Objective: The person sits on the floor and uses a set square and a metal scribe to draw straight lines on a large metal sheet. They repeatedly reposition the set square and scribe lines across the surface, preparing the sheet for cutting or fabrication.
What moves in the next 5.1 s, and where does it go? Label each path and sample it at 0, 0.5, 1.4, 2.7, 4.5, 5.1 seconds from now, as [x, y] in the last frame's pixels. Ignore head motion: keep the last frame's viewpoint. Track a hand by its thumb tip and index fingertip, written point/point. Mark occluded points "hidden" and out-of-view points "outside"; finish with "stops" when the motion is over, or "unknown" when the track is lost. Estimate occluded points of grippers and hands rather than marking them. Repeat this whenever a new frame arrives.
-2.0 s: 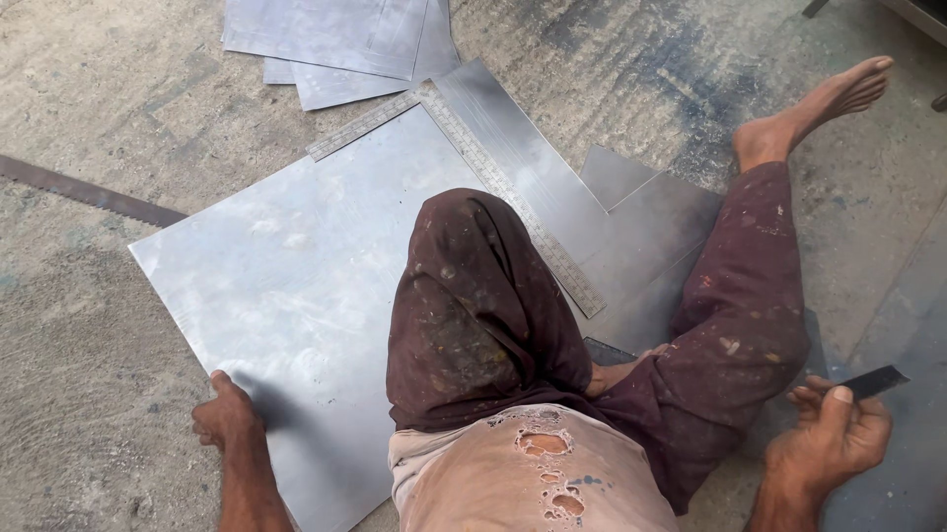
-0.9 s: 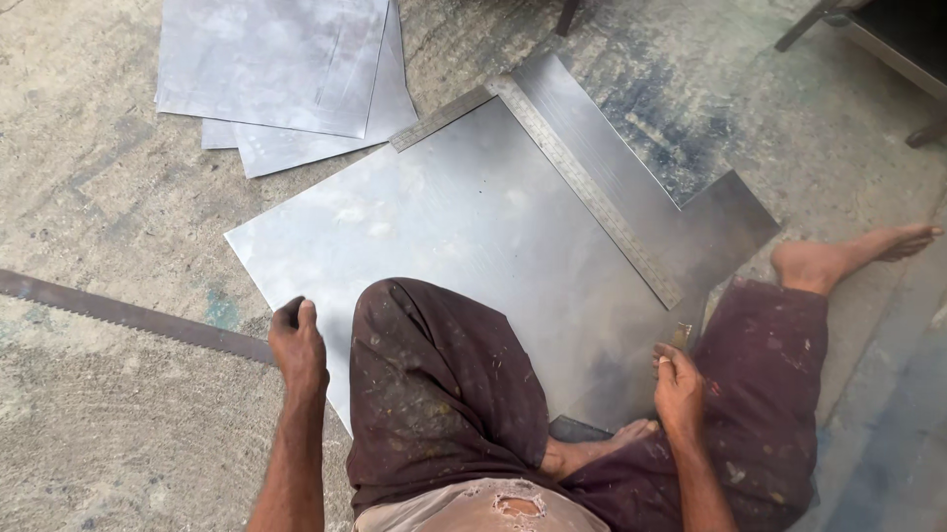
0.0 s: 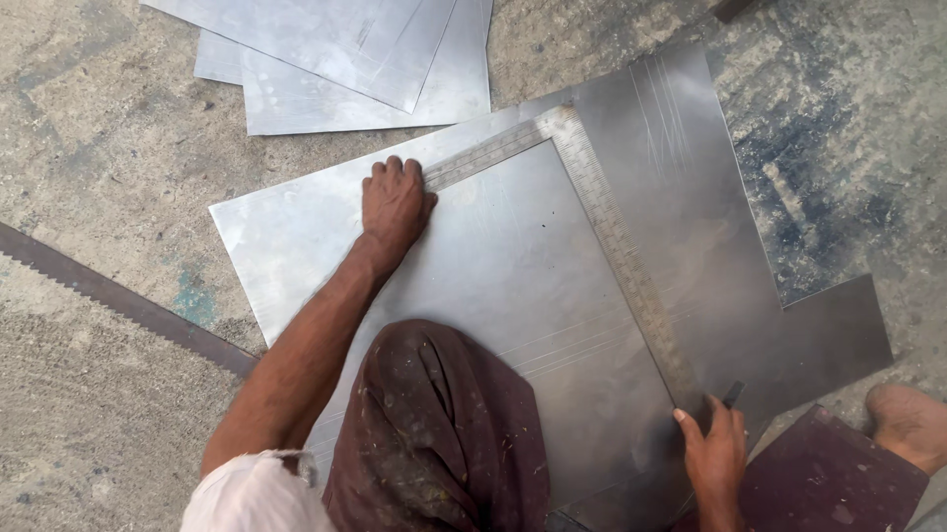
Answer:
L-shaped steel set square: [598, 204] [494, 229] [495, 229] [511, 308] [501, 243] [493, 231]
flat black metal scribe: [731, 396] [615, 435] [610, 438] [604, 438] [597, 429] [596, 432]
left hand: [434, 198]/[412, 177] [415, 206]/[396, 169] [430, 165]/[416, 138] unknown
right hand: [677, 411]/[711, 395] [568, 461]/[600, 442] [555, 456]/[589, 435] [546, 455]/[583, 430] [552, 445]/[581, 422] [551, 452]/[581, 430]

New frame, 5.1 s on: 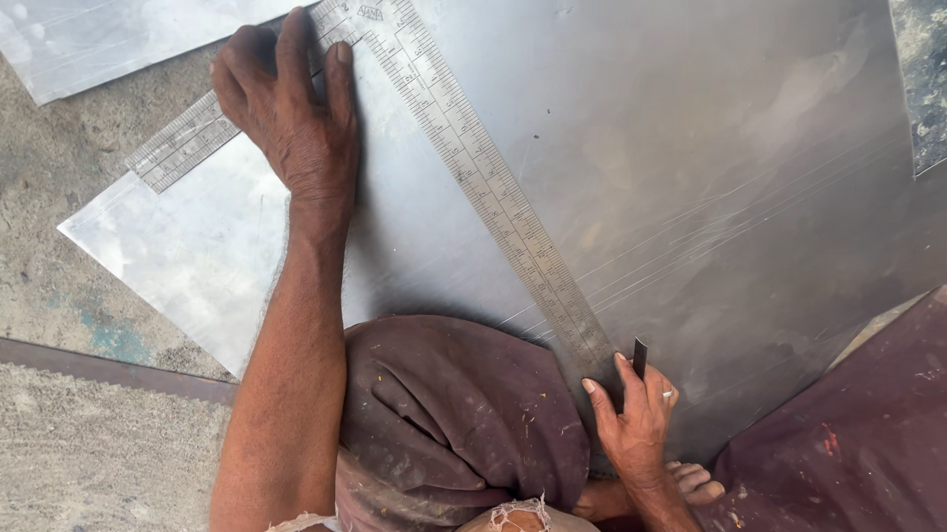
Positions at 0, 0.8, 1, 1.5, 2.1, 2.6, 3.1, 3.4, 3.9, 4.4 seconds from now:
L-shaped steel set square: [462, 148] [458, 159] [461, 158] [464, 127] [477, 142] [482, 151] [492, 154] [496, 153] [497, 152] [502, 206]
flat black metal scribe: [639, 359] [632, 358] [634, 361] [649, 367] [655, 375] [659, 382] [667, 379] [673, 379] [670, 375] [649, 364]
left hand: [343, 54]/[306, 23] [501, 249]/[454, 142] [499, 251]/[456, 145] [513, 250]/[500, 153] [513, 248]/[516, 165] [500, 234]/[514, 166] [481, 218]/[518, 164] [480, 215]/[517, 162] [481, 220]/[516, 162] [502, 245]/[499, 157]
right hand: [588, 388]/[620, 359] [582, 388]/[614, 358] [583, 389]/[616, 358] [594, 389]/[628, 366] [599, 393]/[632, 373] [599, 404]/[633, 378] [604, 404]/[640, 374] [607, 405]/[644, 376] [604, 404]/[643, 371] [591, 396]/[626, 367]

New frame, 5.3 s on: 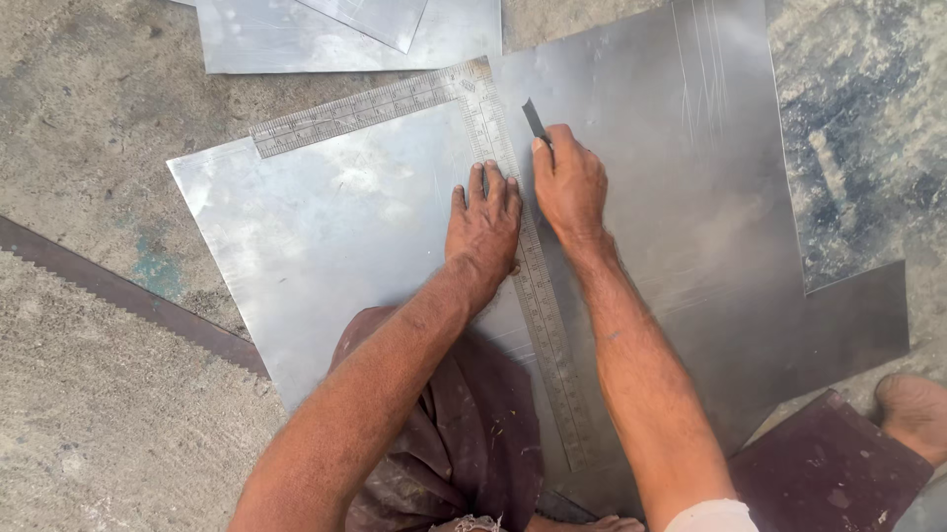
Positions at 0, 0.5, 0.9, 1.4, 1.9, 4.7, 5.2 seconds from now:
L-shaped steel set square: [507, 192] [514, 197] [513, 196] [511, 213] [483, 208] [480, 283] [481, 285]
flat black metal scribe: [537, 126] [502, 77] [496, 71] [569, 341] [595, 399] [581, 448] [578, 447]
left hand: [516, 271]/[511, 177] [515, 272]/[513, 182] [516, 271]/[514, 182] [513, 276]/[507, 185] [495, 273]/[484, 194] unknown
right hand: [540, 139]/[547, 135] [510, 103]/[511, 56] [506, 98]/[503, 46] [581, 369]/[575, 330] [592, 428]/[598, 400] [537, 461]/[560, 432] [536, 460]/[556, 433]

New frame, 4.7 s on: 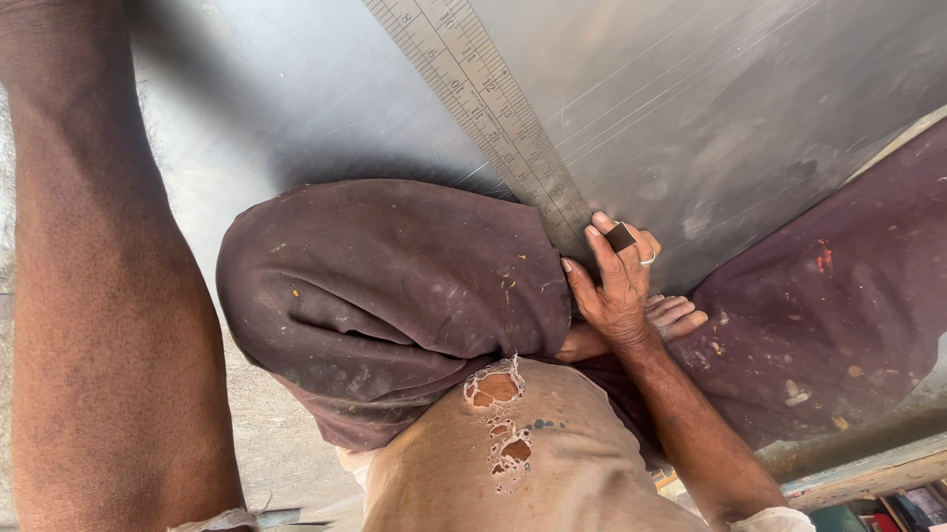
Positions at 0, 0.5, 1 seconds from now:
L-shaped steel set square: [429, 37] [432, 40] outside

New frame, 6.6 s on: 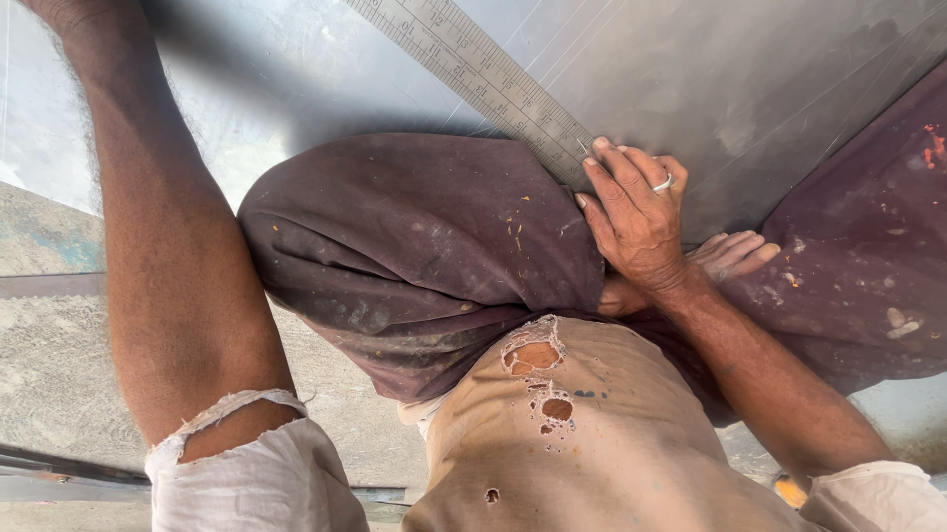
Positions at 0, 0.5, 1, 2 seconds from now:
L-shaped steel set square: [414, 22] [419, 24] outside outside
right hand: [580, 201]/[589, 165] [581, 200]/[589, 163] [588, 193]/[597, 152] outside

